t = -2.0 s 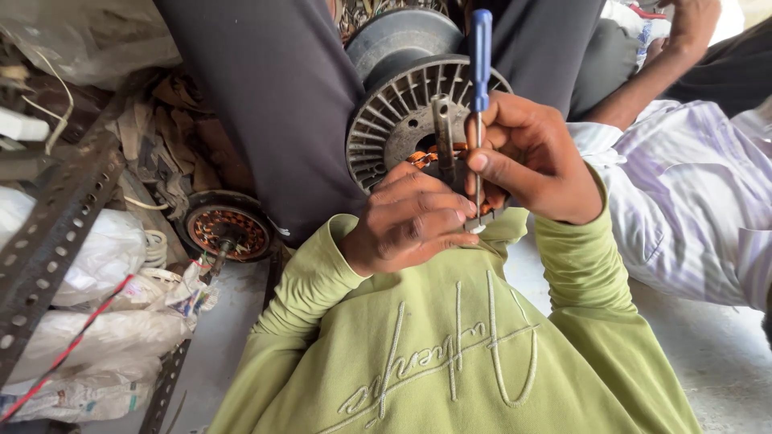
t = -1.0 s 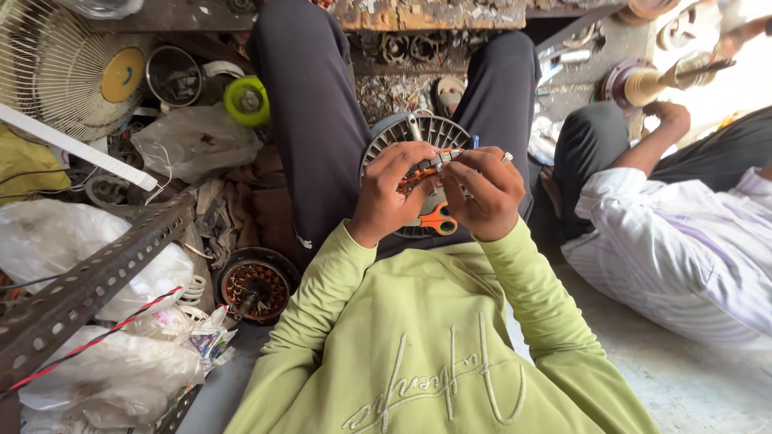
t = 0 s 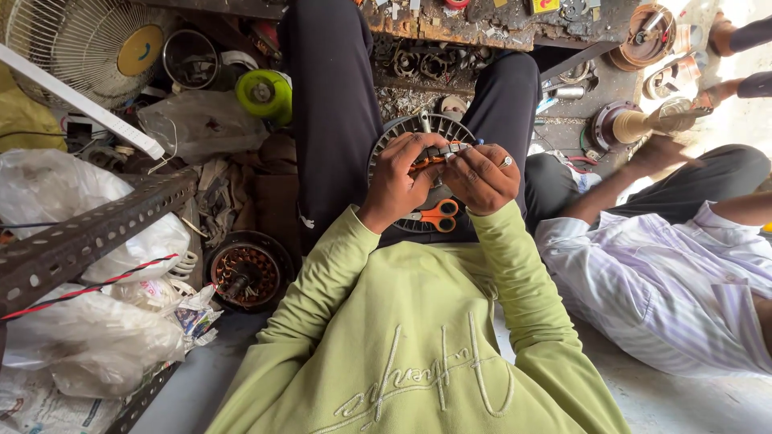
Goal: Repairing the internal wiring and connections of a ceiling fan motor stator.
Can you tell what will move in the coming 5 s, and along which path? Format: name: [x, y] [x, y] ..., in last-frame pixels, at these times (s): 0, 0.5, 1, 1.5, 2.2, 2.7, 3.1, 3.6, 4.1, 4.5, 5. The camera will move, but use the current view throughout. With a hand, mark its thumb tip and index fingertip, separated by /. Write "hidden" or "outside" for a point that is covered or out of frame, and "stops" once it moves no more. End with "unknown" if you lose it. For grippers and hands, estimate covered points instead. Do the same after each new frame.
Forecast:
copper-wound fan stator with shaft: [437, 157] [436, 158] [437, 157] [437, 149] [409, 175] [443, 175] [451, 158] [453, 161] [449, 169] [449, 175] [449, 179]
small white insulation piece: [450, 156] [451, 159] [452, 157] [456, 172] [461, 194] [477, 189] [463, 188] [452, 191] [450, 202] [453, 204] [473, 191]
left hand: [441, 163]/[442, 142] [444, 165]/[443, 145] [444, 163]/[444, 141] [440, 154]/[437, 134] [415, 182]/[405, 161] [446, 183]/[448, 164] [458, 183]/[448, 173] [460, 193]/[444, 187] [454, 200]/[446, 193] [455, 208]/[451, 198] [452, 198]/[453, 186]
right hand: [451, 153]/[453, 153] [453, 152]/[454, 155] [453, 161]/[469, 149] [473, 161]/[476, 166] [463, 195]/[470, 200] [481, 189]/[481, 182] [467, 190]/[475, 185] [456, 197]/[461, 194] [451, 206]/[456, 202] [451, 210]/[458, 206] [474, 193]/[485, 191]

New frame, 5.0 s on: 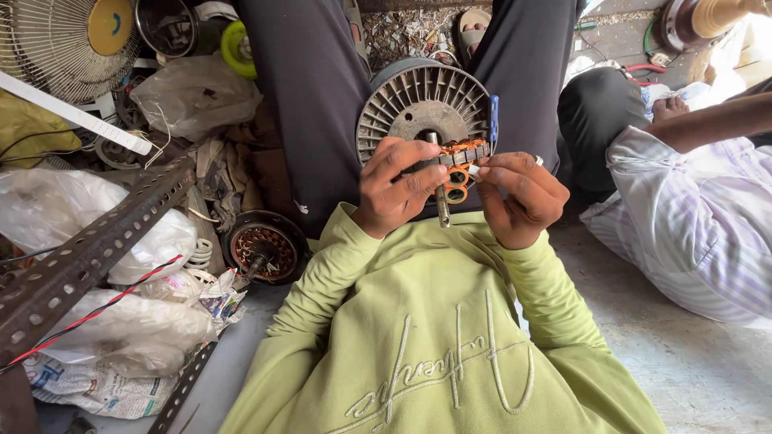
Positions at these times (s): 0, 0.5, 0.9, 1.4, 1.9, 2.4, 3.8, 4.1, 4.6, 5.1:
copper-wound fan stator with shaft: [443, 158] [442, 154] [442, 154] [436, 153] [440, 150] [438, 151] [432, 152] [430, 151] [430, 149] [417, 147]
small white insulation piece: [474, 170] hidden hidden hidden hidden [496, 147] [447, 162] [445, 157] hidden hidden
left hand: [449, 180]/[446, 169] [441, 171]/[445, 166] [440, 170]/[444, 167] [437, 171]/[440, 162] [441, 165]/[441, 164] [439, 167]/[441, 162] [438, 170]/[440, 163] [438, 167]/[442, 159] [433, 169]/[435, 159] [428, 148]/[416, 87]
right hand: [477, 170]/[487, 170] [495, 154]/[496, 148] [484, 163]/[497, 153] [448, 160]/[458, 159] [491, 153]/[498, 137] [502, 156]/[501, 152] [455, 166]/[455, 160] [450, 162]/[452, 155] [457, 167]/[447, 157] [454, 159]/[441, 153]

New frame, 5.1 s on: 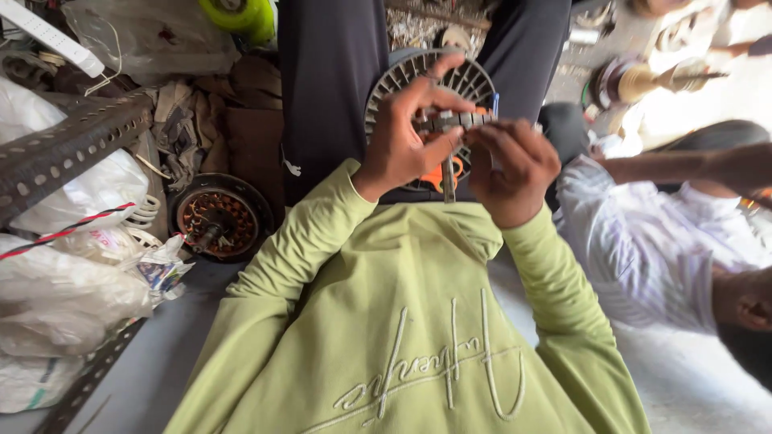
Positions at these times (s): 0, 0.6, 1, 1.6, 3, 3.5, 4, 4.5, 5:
copper-wound fan stator with shaft: [450, 123] [443, 120] [444, 114] [442, 125] [459, 129] [462, 128] [454, 119] [464, 128] [463, 104]
small white insulation piece: hidden [466, 126] [468, 117] hidden [471, 155] [476, 151] [475, 135] [474, 119] [472, 94]
left hand: [459, 126]/[466, 62] [453, 125]/[464, 63] [461, 118]/[465, 68] [461, 129]/[466, 90] [470, 160]/[468, 99] [450, 155]/[457, 115] [446, 151]/[454, 125] [468, 139]/[465, 105] [477, 111]/[464, 93]
right hand: [480, 142]/[475, 132] [468, 140]/[471, 134] [480, 129]/[474, 120] [477, 132]/[467, 126] [473, 173]/[484, 169] [475, 159]/[487, 153] [453, 173]/[469, 143] [480, 144]/[499, 96] [486, 119]/[484, 96]

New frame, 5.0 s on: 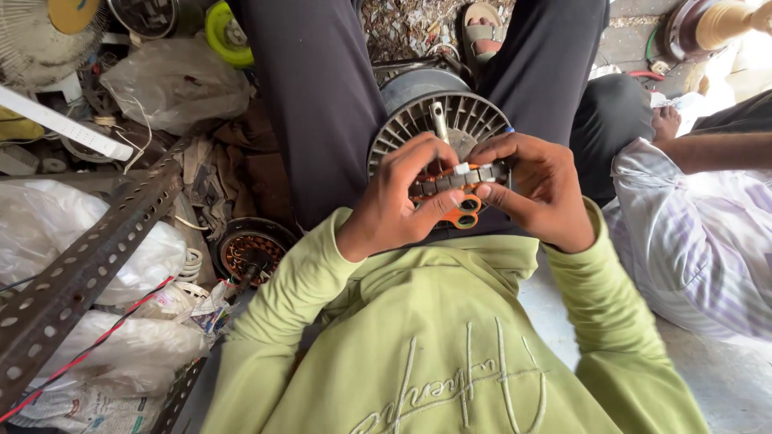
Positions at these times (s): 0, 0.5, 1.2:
left hand: [466, 195]/[451, 171] [452, 190]/[439, 169] [460, 154]/[455, 158]
right hand: [481, 191]/[477, 165] [464, 188]/[465, 161] [468, 174]/[475, 154]

